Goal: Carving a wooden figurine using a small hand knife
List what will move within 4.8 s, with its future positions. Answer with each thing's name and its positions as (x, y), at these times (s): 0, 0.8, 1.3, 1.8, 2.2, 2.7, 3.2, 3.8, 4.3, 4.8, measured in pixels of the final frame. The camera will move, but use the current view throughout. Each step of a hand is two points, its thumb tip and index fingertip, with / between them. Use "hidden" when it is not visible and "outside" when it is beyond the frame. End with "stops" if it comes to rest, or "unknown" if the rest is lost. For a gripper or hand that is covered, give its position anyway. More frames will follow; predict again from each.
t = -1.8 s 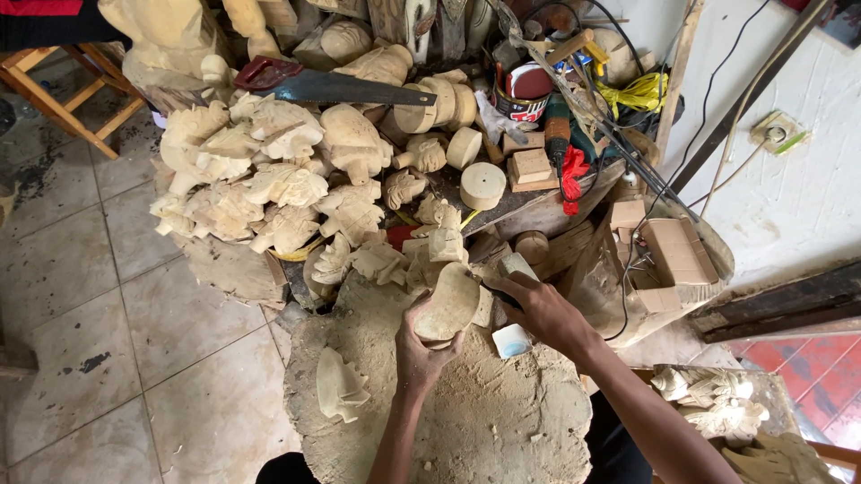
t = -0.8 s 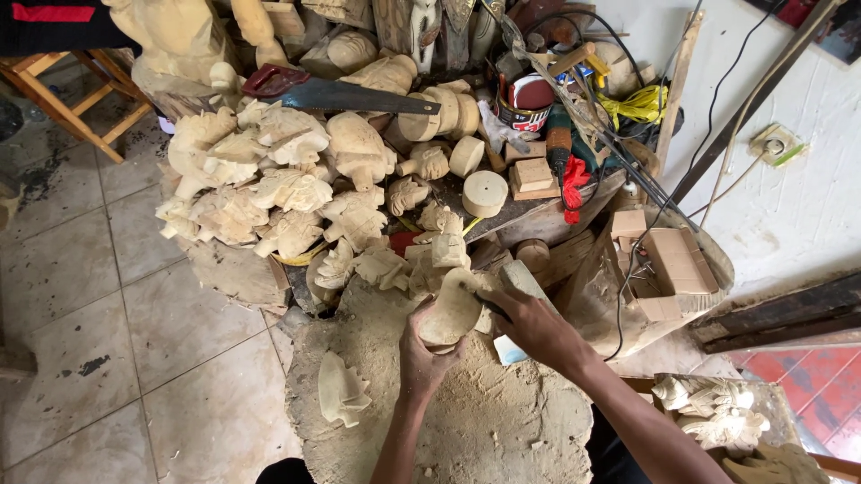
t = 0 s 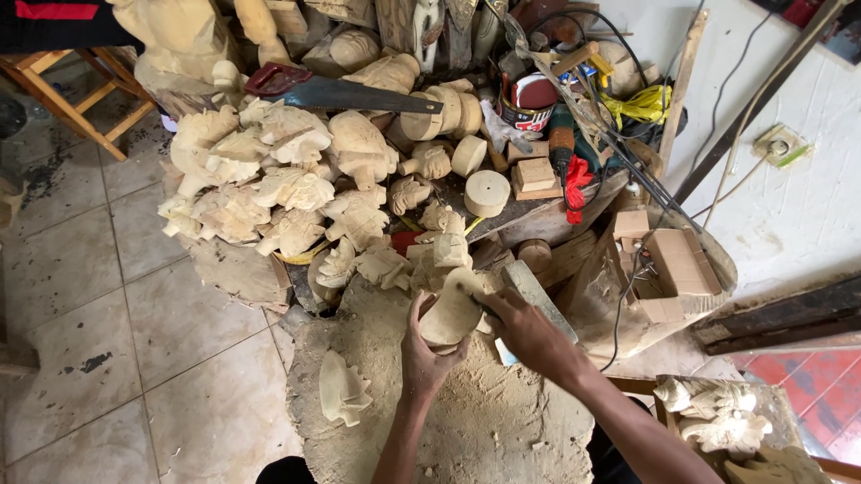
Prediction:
small dark-handled carving knife: (482, 304) (496, 294) (484, 299) (470, 329) (502, 294) (500, 323) (504, 335) (504, 303) (481, 341) (482, 330)
right hand: (486, 319)/(476, 307) (496, 306)/(484, 282) (484, 306)/(473, 287) (471, 337)/(457, 315) (504, 310)/(493, 292) (502, 330)/(488, 316) (506, 341)/(492, 323) (508, 313)/(494, 290) (481, 347)/(470, 328) (481, 336)/(469, 318)

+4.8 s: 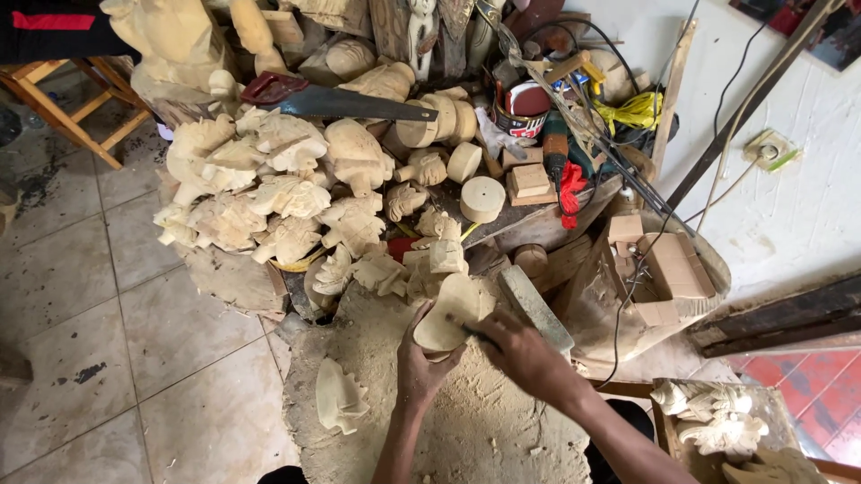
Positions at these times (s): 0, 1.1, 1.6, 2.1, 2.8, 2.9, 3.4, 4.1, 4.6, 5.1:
small dark-handled carving knife: (479, 336) (450, 345) (450, 351) (467, 332) (465, 311) (471, 302) (490, 309) (498, 301) (498, 317) (499, 318)
right hand: (478, 342)/(466, 324) (451, 359)/(437, 338) (455, 366)/(440, 341) (469, 344)/(456, 320) (470, 319)/(457, 301) (473, 313)/(459, 293) (493, 316)/(480, 294) (498, 310)/(482, 286) (495, 330)/(478, 308) (497, 325)/(481, 304)

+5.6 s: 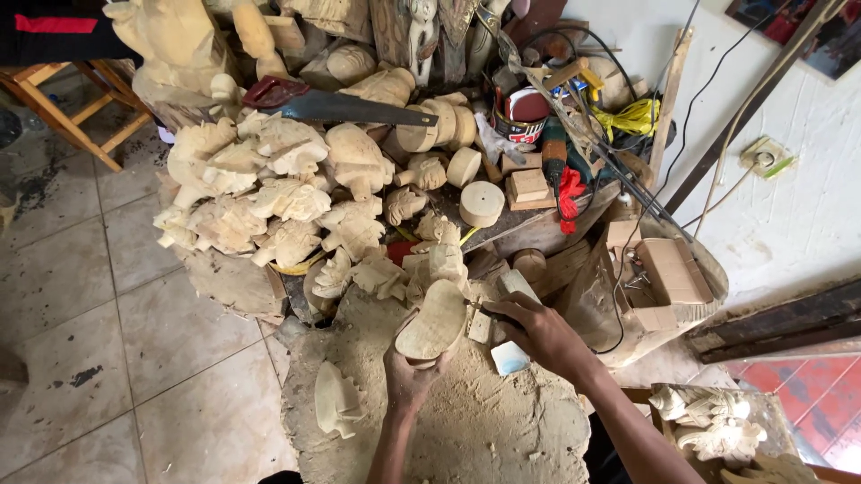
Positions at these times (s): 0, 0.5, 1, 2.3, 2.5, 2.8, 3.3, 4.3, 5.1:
pale wooden carving with flat oval face: (433, 321) (433, 320) (438, 319) (448, 323) (446, 322) (448, 324) (451, 331) (449, 324) (442, 321)
small dark-handled carving knife: (495, 315) (496, 324) (491, 325) (484, 309) (482, 329) (489, 310) (476, 311) (489, 302) (498, 324)
left hand: (447, 354)/(417, 314) (447, 353)/(417, 316) (454, 355)/(419, 315) (468, 358)/(429, 315) (466, 356)/(428, 316) (468, 358)/(429, 316) (471, 357)/(430, 315) (466, 358)/(430, 314) (460, 354)/(424, 314)
right hand: (497, 326)/(484, 304) (496, 334)/(481, 313) (493, 334)/(478, 312) (491, 318)/(478, 298) (490, 337)/(473, 316) (495, 321)/(481, 296) (482, 320)/(465, 296) (493, 312)/(483, 289) (501, 333)/(489, 311)

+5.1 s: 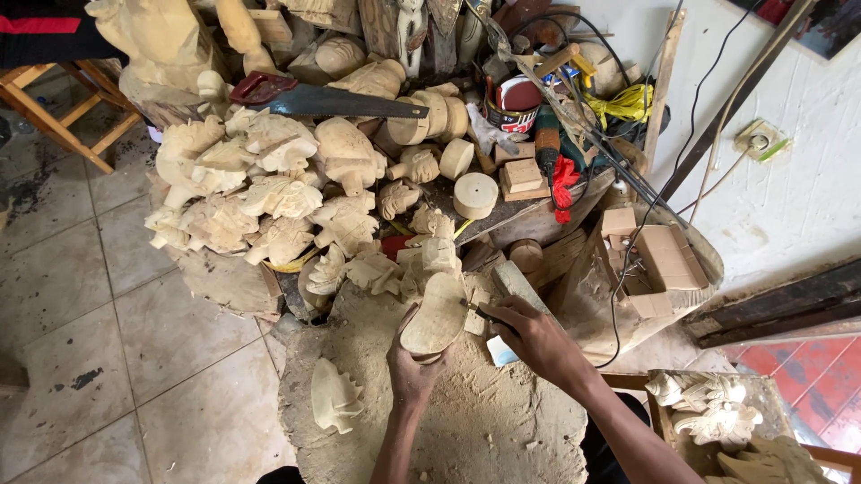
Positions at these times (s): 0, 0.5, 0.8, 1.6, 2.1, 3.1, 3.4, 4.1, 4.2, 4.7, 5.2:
small dark-handled carving knife: (490, 317) (491, 331) (483, 337) (474, 348) (473, 350) (474, 344) (473, 346) (476, 342) (479, 330) (487, 323) (482, 306)
left hand: (453, 348)/(416, 309) (451, 348)/(413, 311) (446, 346)/(413, 311) (456, 347)/(404, 316) (452, 347)/(410, 327) (458, 338)/(413, 326) (456, 338)/(414, 326) (454, 341)/(410, 329) stops
right hand: (493, 326)/(481, 305) (493, 340)/(478, 318) (488, 347)/(473, 326) (481, 356)/(468, 333) (478, 359)/(465, 335) (474, 357)/(464, 333) (476, 357)/(463, 332) (479, 347)/(461, 325) (477, 342)/(464, 322) (484, 328)/(467, 309) (482, 315)/(463, 299)

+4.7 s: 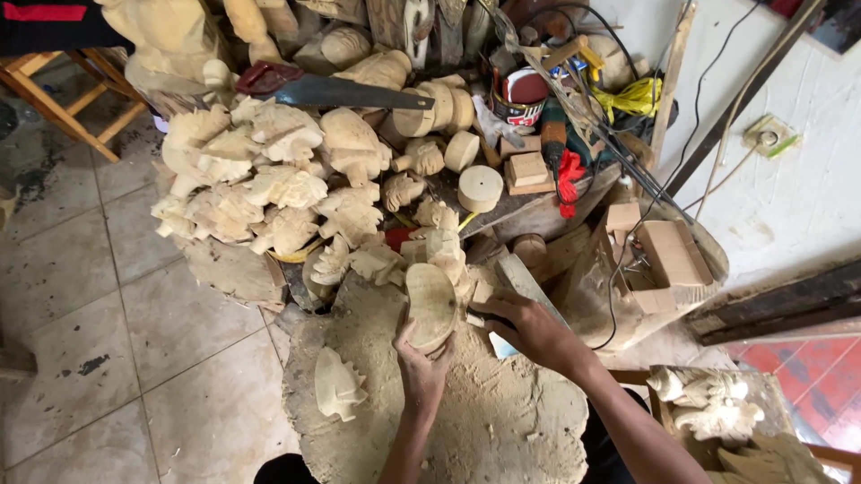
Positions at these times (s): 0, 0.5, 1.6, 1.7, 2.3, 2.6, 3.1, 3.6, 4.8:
pale wooden carving with flat oval face: (430, 307) (432, 310) (444, 310) (444, 309) (449, 313) (449, 315) (447, 315) stops
small dark-handled carving knife: (491, 316) (487, 299) (481, 305) (480, 295) (466, 281) (463, 285) (460, 306) (460, 317) (465, 332)
left hand: (456, 337)/(415, 324) (454, 340)/(414, 324) (463, 340)/(427, 322) (464, 340)/(427, 321) (467, 343)/(432, 324) (467, 344)/(434, 325) (467, 342)/(432, 324) (466, 340)/(426, 321) (463, 343)/(407, 318)
right hand: (488, 321)/(471, 301) (486, 308)/(468, 291) (483, 308)/(464, 294) (480, 304)/(464, 288) (467, 291)/(455, 268) (467, 296)/(451, 272) (464, 313)/(445, 297) (463, 323)/(446, 306) (470, 339)/(449, 322)

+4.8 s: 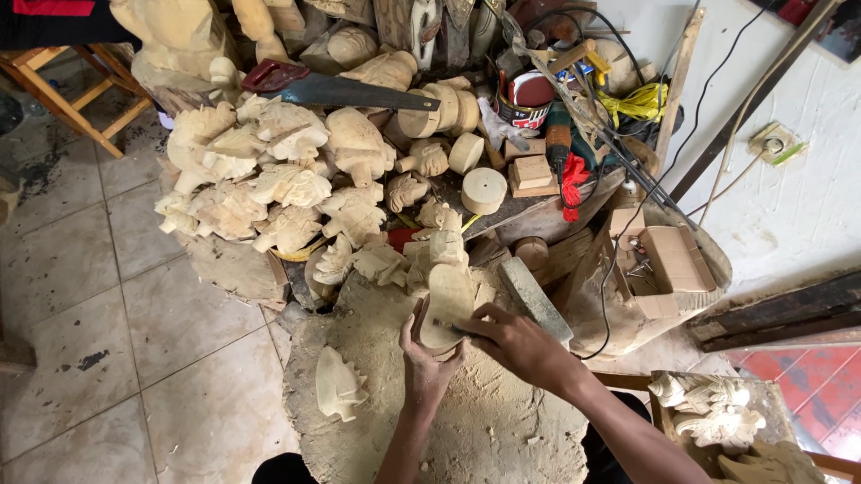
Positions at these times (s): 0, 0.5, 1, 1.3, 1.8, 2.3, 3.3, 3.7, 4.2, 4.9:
small dark-handled carving knife: (467, 332) (474, 303) (481, 295) (478, 311) (479, 287) (473, 283) (492, 309) (488, 315) (480, 318) (472, 309)
left hand: (464, 342)/(409, 317) (465, 339)/(413, 315) (463, 343)/(412, 315) (462, 343)/(411, 315) (464, 345)/(420, 316) (468, 347)/(428, 319) (450, 347)/(405, 320) (449, 344)/(407, 317) (451, 341)/(409, 314) (459, 344)/(420, 319)
right hand: (472, 338)/(452, 322) (477, 311)/(456, 291) (485, 303)/(469, 282) (484, 321)/(460, 299) (480, 298)/(466, 274) (476, 297)/(459, 273) (494, 315)/(481, 294) (486, 324)/(473, 302) (481, 328)/(469, 310) (475, 315)/(462, 297)

